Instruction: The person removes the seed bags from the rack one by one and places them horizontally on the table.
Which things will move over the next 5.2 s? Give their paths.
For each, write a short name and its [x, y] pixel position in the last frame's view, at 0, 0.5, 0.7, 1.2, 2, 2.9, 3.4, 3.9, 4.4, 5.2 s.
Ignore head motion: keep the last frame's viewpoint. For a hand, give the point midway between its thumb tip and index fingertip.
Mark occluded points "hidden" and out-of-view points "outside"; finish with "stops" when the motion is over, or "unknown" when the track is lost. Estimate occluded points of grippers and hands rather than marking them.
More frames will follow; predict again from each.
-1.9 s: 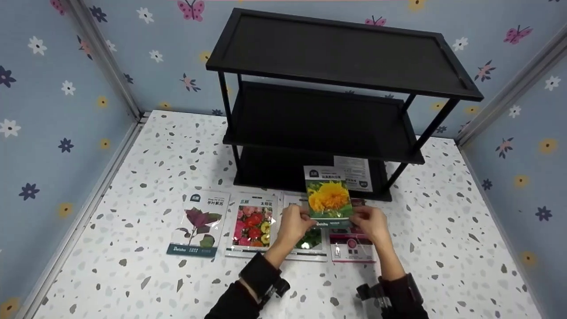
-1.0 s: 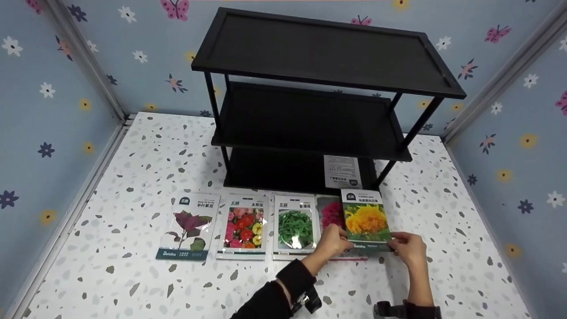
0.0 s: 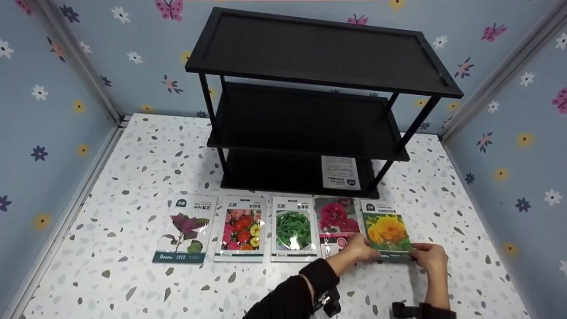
red and white poppy seed packet: [339, 172] [339, 172] [339, 172] [339, 172] [339, 172] [334, 170] [326, 173] [321, 174] [311, 188] [310, 203]
left hand: [369, 250] [369, 246] [363, 239] [338, 201] [316, 169] [313, 173] [304, 178] [296, 181] [286, 203] [286, 213]
right hand: [405, 245] [407, 245] [405, 237] [380, 206] [354, 171] [344, 173] [339, 179] [334, 177] [326, 195] [326, 210]

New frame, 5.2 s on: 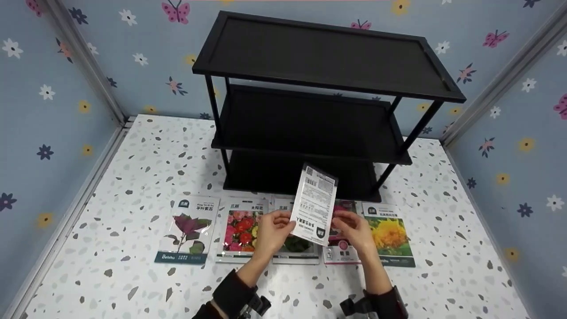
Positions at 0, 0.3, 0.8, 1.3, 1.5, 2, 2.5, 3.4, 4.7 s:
red and white poppy seed packet: [314, 204] [319, 205] [331, 211] [328, 211] [327, 208] [326, 206] [320, 206] [312, 219] [312, 213]
left hand: [289, 215] [293, 217] [301, 226] [303, 226] [296, 213] [296, 209] [288, 207] [279, 207] [288, 219]
right hand: [328, 212] [328, 206] [329, 210] [331, 215] [333, 214] [333, 212] [340, 214] [344, 219] [333, 221]

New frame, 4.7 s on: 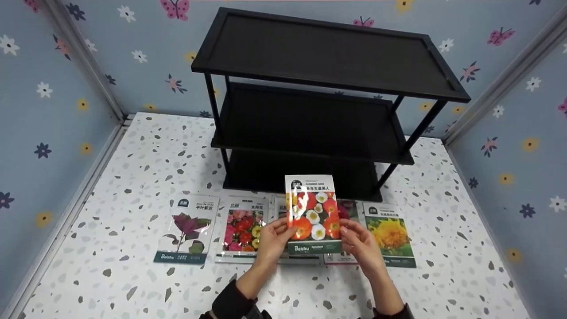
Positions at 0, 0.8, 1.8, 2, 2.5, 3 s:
red and white poppy seed packet: [313, 214] [318, 226] [386, 233] [401, 233] [429, 238] hidden
left hand: [289, 219] [294, 229] [247, 208] [242, 207] [235, 207] unknown
right hand: [333, 221] [332, 227] [399, 230] [416, 231] [445, 234] unknown

